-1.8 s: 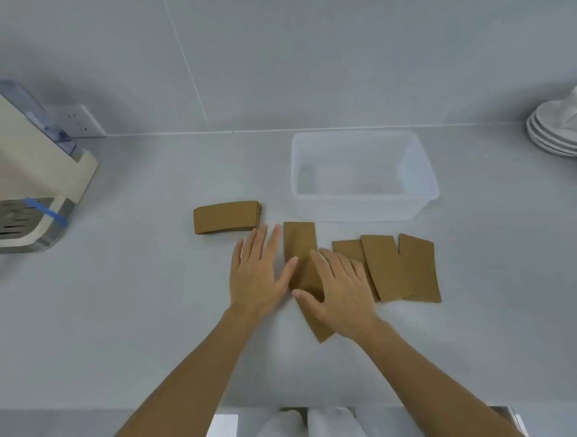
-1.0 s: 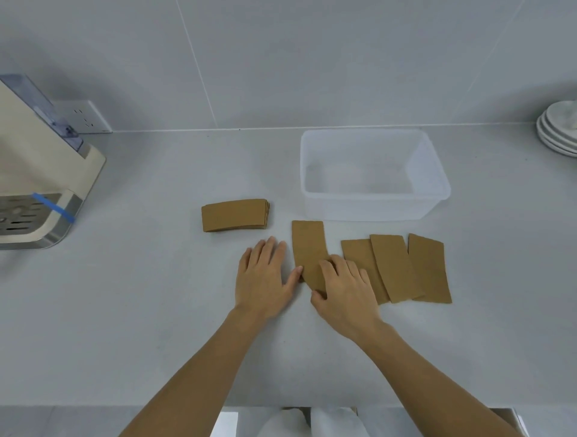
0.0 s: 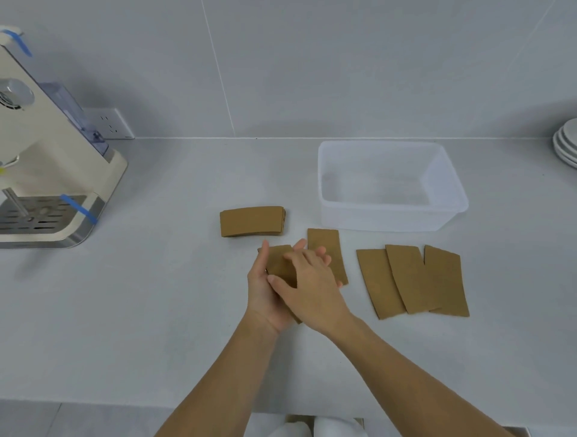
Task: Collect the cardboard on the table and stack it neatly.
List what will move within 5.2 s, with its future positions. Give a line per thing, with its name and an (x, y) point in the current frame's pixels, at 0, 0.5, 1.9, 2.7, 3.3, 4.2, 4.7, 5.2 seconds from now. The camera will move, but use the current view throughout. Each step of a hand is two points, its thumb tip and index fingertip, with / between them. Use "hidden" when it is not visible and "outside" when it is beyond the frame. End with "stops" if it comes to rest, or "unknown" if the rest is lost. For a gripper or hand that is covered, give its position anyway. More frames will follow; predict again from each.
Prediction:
brown cardboard sleeve: (284, 278) (265, 284) (257, 273) (328, 271) (338, 283) (338, 284) (347, 291) (355, 290)
brown cardboard sleeve: (327, 255) (320, 257) (261, 264) hidden hidden hidden hidden hidden
brown cardboard sleeve: (412, 278) (412, 278) (412, 278) (412, 278) (411, 272) (351, 274) (362, 288) hidden
left hand: (270, 238)/(312, 240) (242, 242)/(279, 242) (247, 230)/(282, 233) (333, 228)/(353, 237) (340, 238)/(362, 248) (338, 237)/(363, 247) (354, 249)/(370, 259) (357, 245)/(375, 253)
right hand: (270, 272)/(281, 251) (309, 245)/(331, 229) (256, 278)/(260, 256) (363, 246)/(373, 230) (398, 278)/(418, 265) (342, 273)/(343, 260) (353, 296)/(347, 275) (421, 274)/(441, 264)

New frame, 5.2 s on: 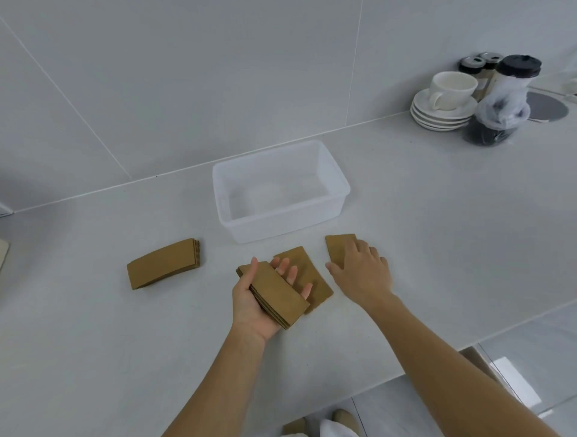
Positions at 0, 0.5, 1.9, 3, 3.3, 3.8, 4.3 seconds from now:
brown cardboard sleeve: (273, 296) (271, 294) (237, 300) (228, 297) (217, 303) (217, 307) (222, 304)
brown cardboard sleeve: (308, 278) (308, 278) (294, 281) (263, 256) (228, 276) hidden hidden
left hand: (262, 254)/(283, 255) (258, 253)/(281, 254) (226, 265)/(243, 262) (210, 263)/(233, 257) (202, 265)/(236, 260) (211, 276)/(231, 269) (222, 270)/(238, 267)
right hand: (330, 260)/(346, 244) (333, 266)/(341, 264) (275, 262)/(284, 238) (259, 266)/(271, 254) (223, 284)/(235, 267) (212, 309)/(220, 291) (224, 282)/(227, 274)

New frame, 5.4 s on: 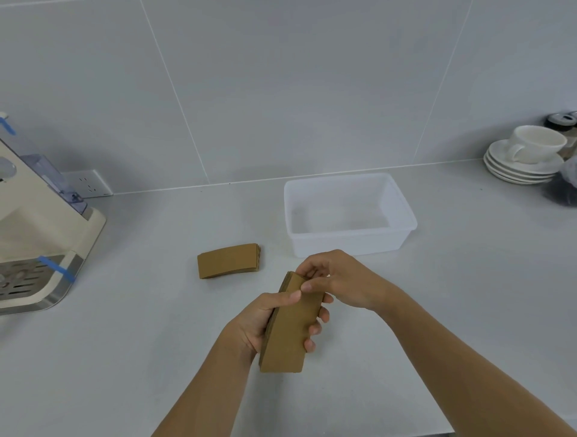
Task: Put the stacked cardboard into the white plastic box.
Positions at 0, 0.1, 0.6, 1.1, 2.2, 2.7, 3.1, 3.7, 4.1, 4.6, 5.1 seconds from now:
brown cardboard sleeve: (291, 323) (287, 312) (292, 250) (275, 264) (226, 252) hidden hidden hidden hidden hidden hidden
left hand: (311, 297)/(334, 304) (302, 273)/(328, 290) (252, 248)/(253, 237) (242, 276)/(247, 270) (195, 251)/(199, 254) (203, 249)/(199, 261) (219, 259)/(209, 261) (220, 271)/(206, 252) (205, 246)/(207, 242) (199, 244)/(214, 244) (203, 250)/(217, 251)
right hand: (299, 284)/(293, 283) (299, 277)/(294, 274) (320, 232)/(317, 225) (302, 249)/(299, 242) (247, 242)/(250, 251) (251, 241)/(262, 243) (240, 246)/(255, 248) (241, 260)/(250, 240) (238, 246)/(246, 236) (247, 235)/(241, 242) (251, 239)/(244, 240)

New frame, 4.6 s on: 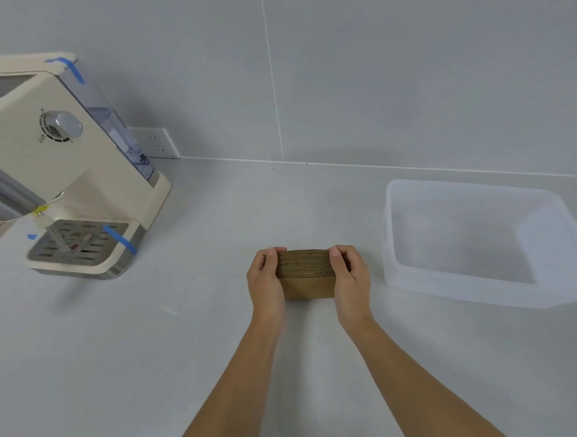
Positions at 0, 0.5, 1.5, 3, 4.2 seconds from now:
stack of brown cardboard sleeves: (306, 274) (309, 281) (303, 293) (309, 293) (431, 200)
left hand: (271, 248)/(289, 252) (274, 256)/(292, 263) (293, 296)/(285, 272) (287, 307)/(281, 276) (362, 207)/(362, 174)
right hand: (331, 248)/(324, 257) (336, 254)/(329, 256) (340, 262)/(336, 280) (343, 305)/(342, 271) (453, 209)/(463, 178)

